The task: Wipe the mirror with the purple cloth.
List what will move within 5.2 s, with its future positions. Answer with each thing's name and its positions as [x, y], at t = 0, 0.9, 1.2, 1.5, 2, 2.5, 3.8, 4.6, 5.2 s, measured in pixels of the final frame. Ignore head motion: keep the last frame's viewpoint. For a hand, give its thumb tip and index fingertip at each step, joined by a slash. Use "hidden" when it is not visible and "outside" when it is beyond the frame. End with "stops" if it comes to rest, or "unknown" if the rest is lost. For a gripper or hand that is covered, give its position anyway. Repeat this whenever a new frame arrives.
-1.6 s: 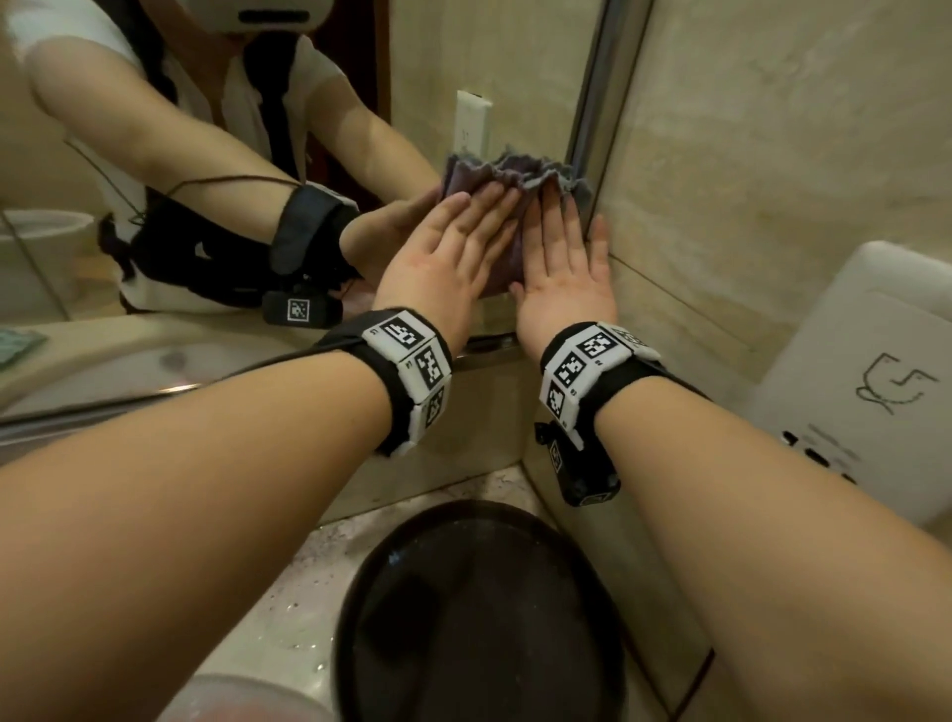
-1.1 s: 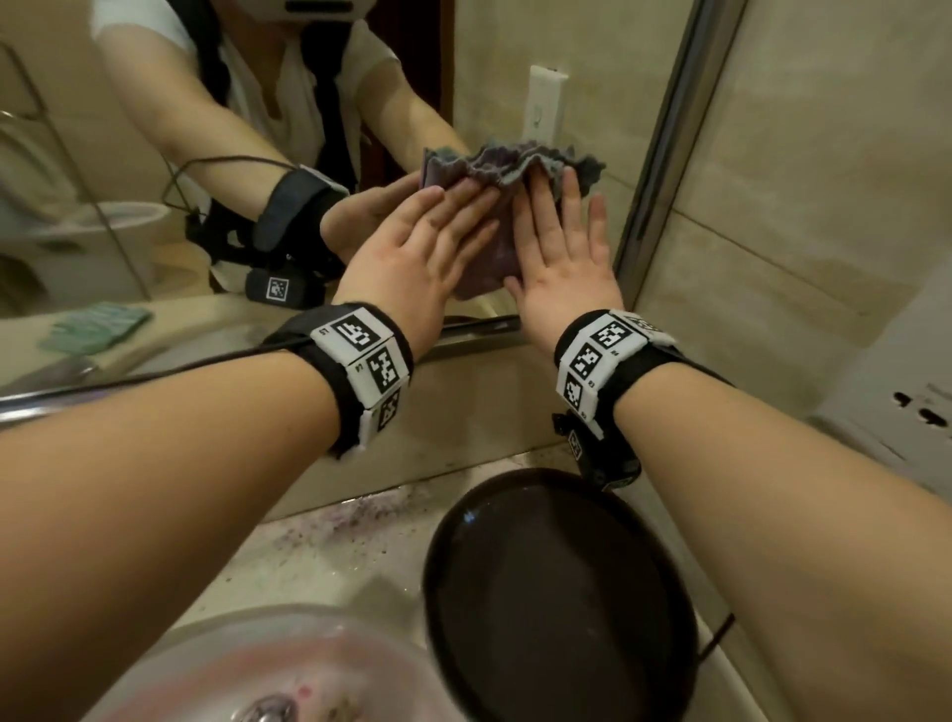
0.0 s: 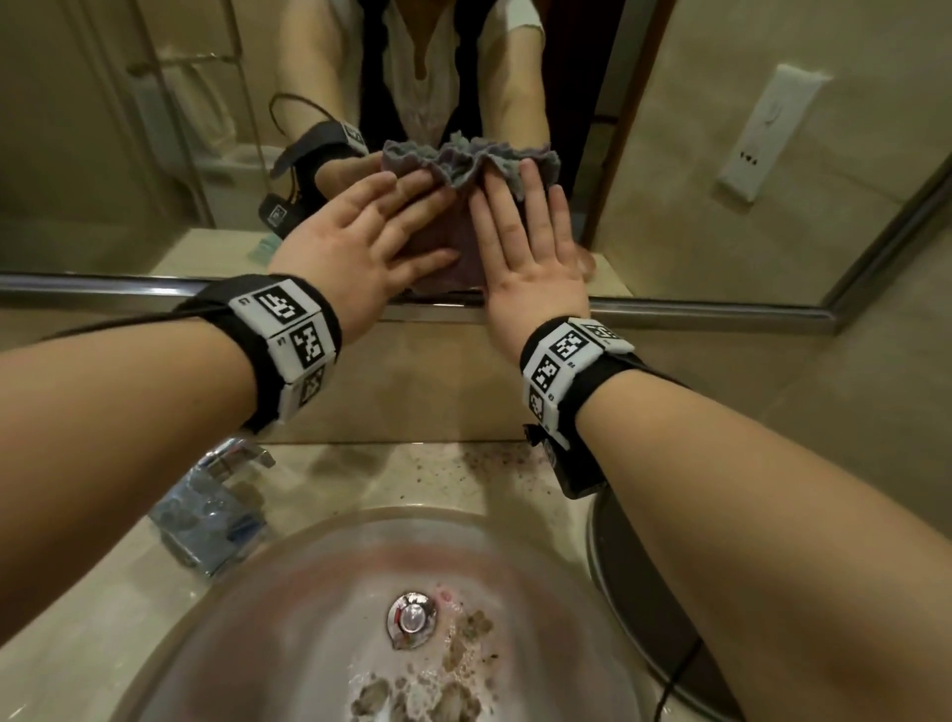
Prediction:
purple cloth with grey edge: [464, 216] [584, 265] [714, 278] [790, 284] [829, 278] [823, 256] [617, 310] [380, 301] [180, 292]
left hand: [408, 277]/[467, 237] [543, 303]/[584, 273] [674, 317]/[720, 283] [753, 320]/[799, 279] [779, 322]/[822, 285] [779, 295]/[810, 266] [584, 338]/[620, 318] [333, 360]/[386, 316] [135, 338]/[189, 293]
right hand: [495, 268]/[485, 190] [607, 290]/[601, 262] [741, 287]/[729, 282] [809, 324]/[813, 291] [819, 335]/[842, 271] [837, 303]/[828, 275] [648, 310]/[622, 298] [390, 309]/[399, 290] [190, 312]/[209, 288]

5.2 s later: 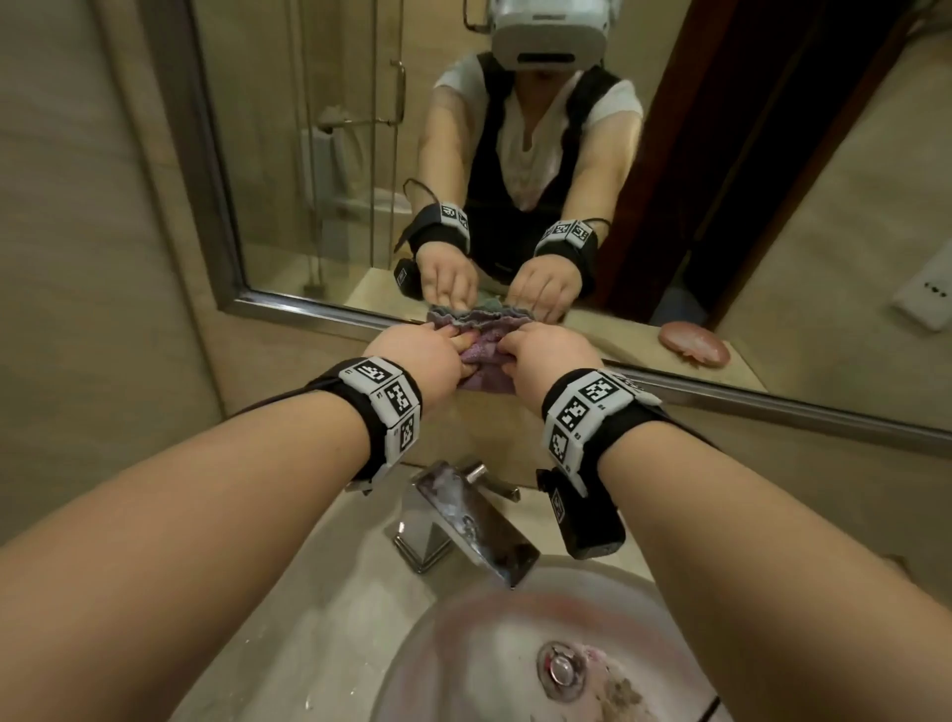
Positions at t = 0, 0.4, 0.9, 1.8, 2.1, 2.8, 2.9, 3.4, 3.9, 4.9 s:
purple cloth with grey edge: [486, 348] [373, 327] [283, 304] [427, 296] [522, 314] [735, 332] [725, 328] [599, 272] [363, 210] [418, 193]
left hand: [459, 380]/[484, 348] [336, 355]/[372, 327] [252, 341]/[283, 312] [384, 330]/[421, 300] [474, 348]/[513, 320] [681, 376]/[719, 339] [673, 368]/[709, 334] [557, 319]/[579, 277] [329, 253]/[338, 201] [372, 251]/[399, 199]
right hand: [498, 367]/[498, 346] [392, 345]/[385, 327] [301, 355]/[279, 308] [464, 349]/[432, 301] [550, 358]/[524, 316] [766, 390]/[737, 333] [762, 383]/[731, 327] [634, 334]/[598, 274] [411, 285]/[370, 216] [470, 279]/[424, 200]

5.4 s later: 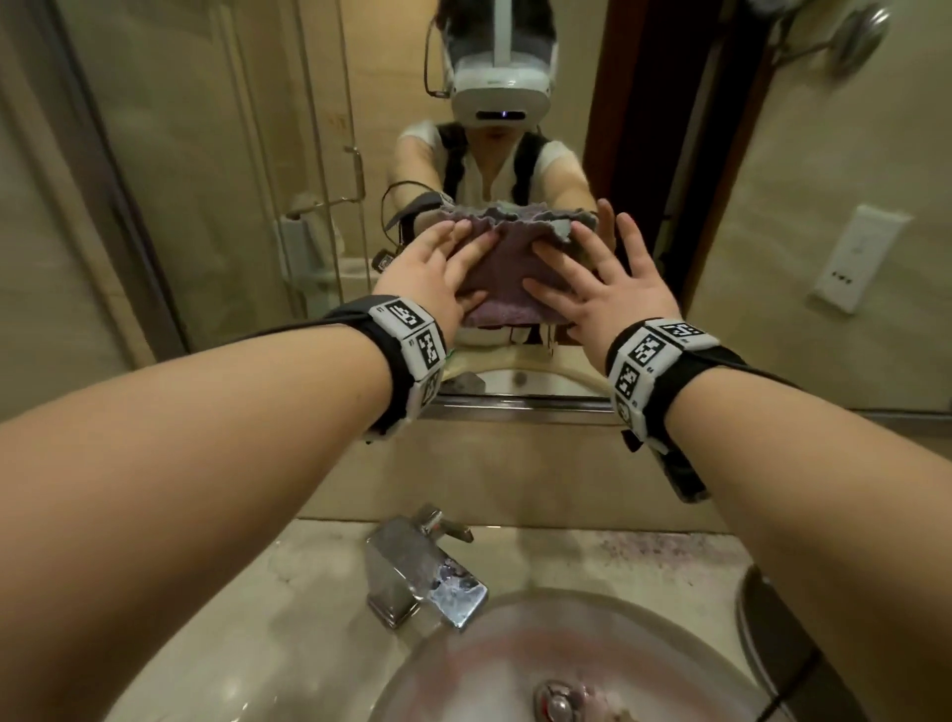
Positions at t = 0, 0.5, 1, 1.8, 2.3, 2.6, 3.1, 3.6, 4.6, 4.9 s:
purple cloth with grey edge: [513, 269] [665, 256] [602, 244] [262, 214] [187, 209] [231, 205] [446, 173] [631, 155] [401, 115] [244, 97]
left hand: [464, 318]/[496, 284] [626, 312]/[643, 268] [560, 292]/[574, 251] [235, 250]/[239, 195] [159, 241]/[167, 189] [199, 223]/[199, 161] [400, 199]/[419, 147] [591, 178]/[603, 124] [369, 167]/[375, 93] [220, 136]/[208, 48]
right hand: [561, 322]/[517, 271] [704, 333]/[672, 261] [639, 315]/[607, 248] [316, 298]/[272, 226] [248, 283]/[199, 218] [292, 279]/[240, 215] [493, 256]/[452, 176] [673, 246]/[636, 163] [453, 209]/[407, 122] [309, 198]/[253, 104]

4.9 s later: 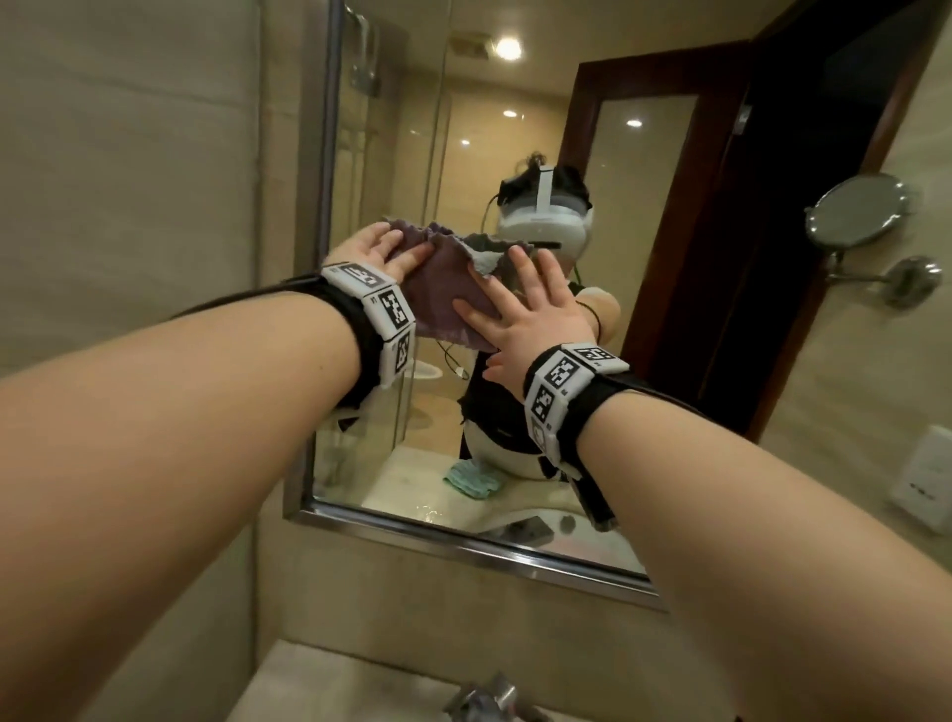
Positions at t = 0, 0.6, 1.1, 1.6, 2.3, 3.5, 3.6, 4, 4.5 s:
purple cloth with grey edge: [445, 286] [381, 271] [529, 284] [714, 288] [713, 263] [386, 181] [387, 179] [461, 198] [683, 202]
left hand: [417, 309]/[423, 246] [355, 288]/[367, 233] [493, 300]/[508, 248] [662, 318]/[697, 259] [679, 291]/[700, 210] [350, 186]/[359, 129] [346, 186]/[359, 127] [427, 211]/[440, 137] [650, 216]/[671, 139]
right hand: [477, 368]/[451, 293] [408, 346]/[383, 273] [559, 359]/[537, 281] [733, 357]/[723, 284] [744, 329]/[722, 285] [405, 230]/[399, 154] [407, 230]/[398, 156] [483, 249]/[479, 179] [688, 261]/[702, 188]

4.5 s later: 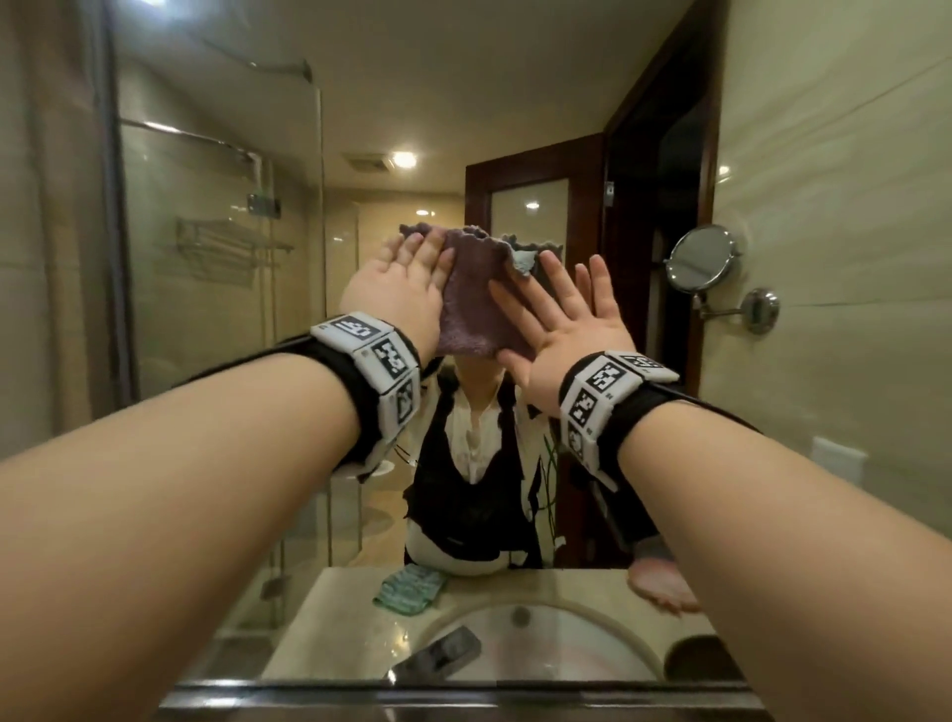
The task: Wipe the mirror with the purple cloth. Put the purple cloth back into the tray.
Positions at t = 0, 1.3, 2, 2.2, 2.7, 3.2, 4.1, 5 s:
purple cloth with grey edge: [474, 292] [203, 223] [191, 233] [236, 232] [410, 216] [550, 274] [671, 558] outside
left hand: [445, 310]/[449, 240] [196, 232]/[180, 173] [171, 251]/[157, 181] [211, 250]/[199, 182] [380, 249]/[378, 167] [513, 299]/[516, 238] [569, 515]/[578, 445] outside
right hand: [493, 344]/[491, 277] [232, 278]/[215, 203] [225, 283]/[207, 208] [268, 282]/[251, 206] [424, 269]/[427, 196] [571, 319]/[566, 248] [710, 512]/[718, 466] outside

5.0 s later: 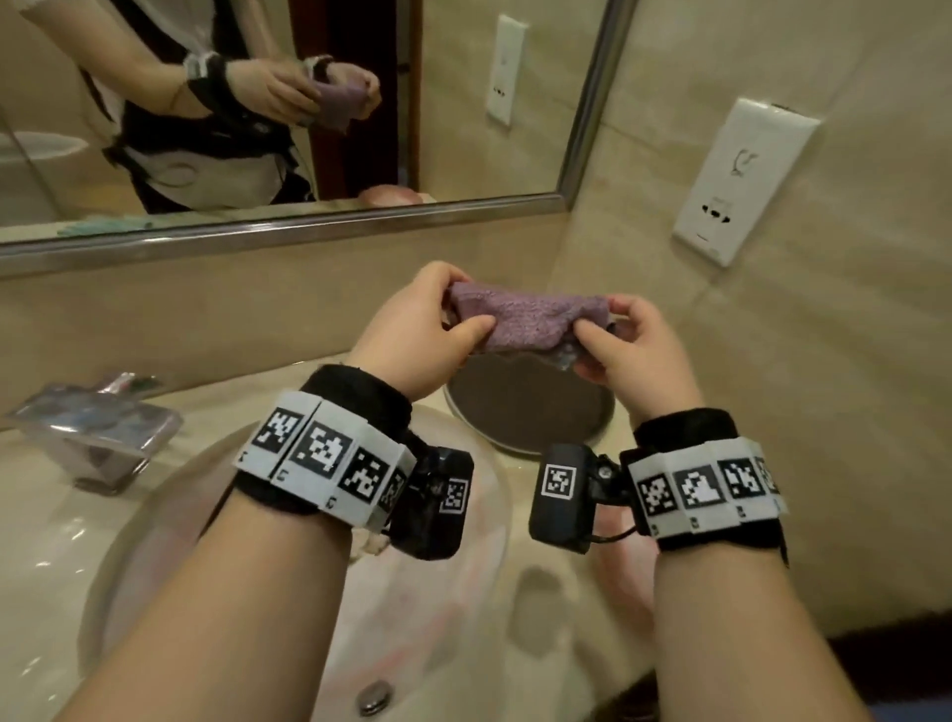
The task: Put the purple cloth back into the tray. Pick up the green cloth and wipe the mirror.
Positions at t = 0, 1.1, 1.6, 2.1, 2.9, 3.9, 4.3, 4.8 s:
purple cloth with grey edge: [525, 322] [519, 357] [518, 347] [497, 369] [497, 369] [497, 369] [497, 369] hidden
left hand: [493, 314]/[477, 286] [503, 354]/[501, 343] [485, 332]/[480, 328] [407, 324]/[401, 313] outside outside outside unknown
right hand: [574, 317]/[589, 299] [536, 344]/[543, 348] [540, 324]/[552, 320] [468, 310]/[466, 306] outside outside outside outside

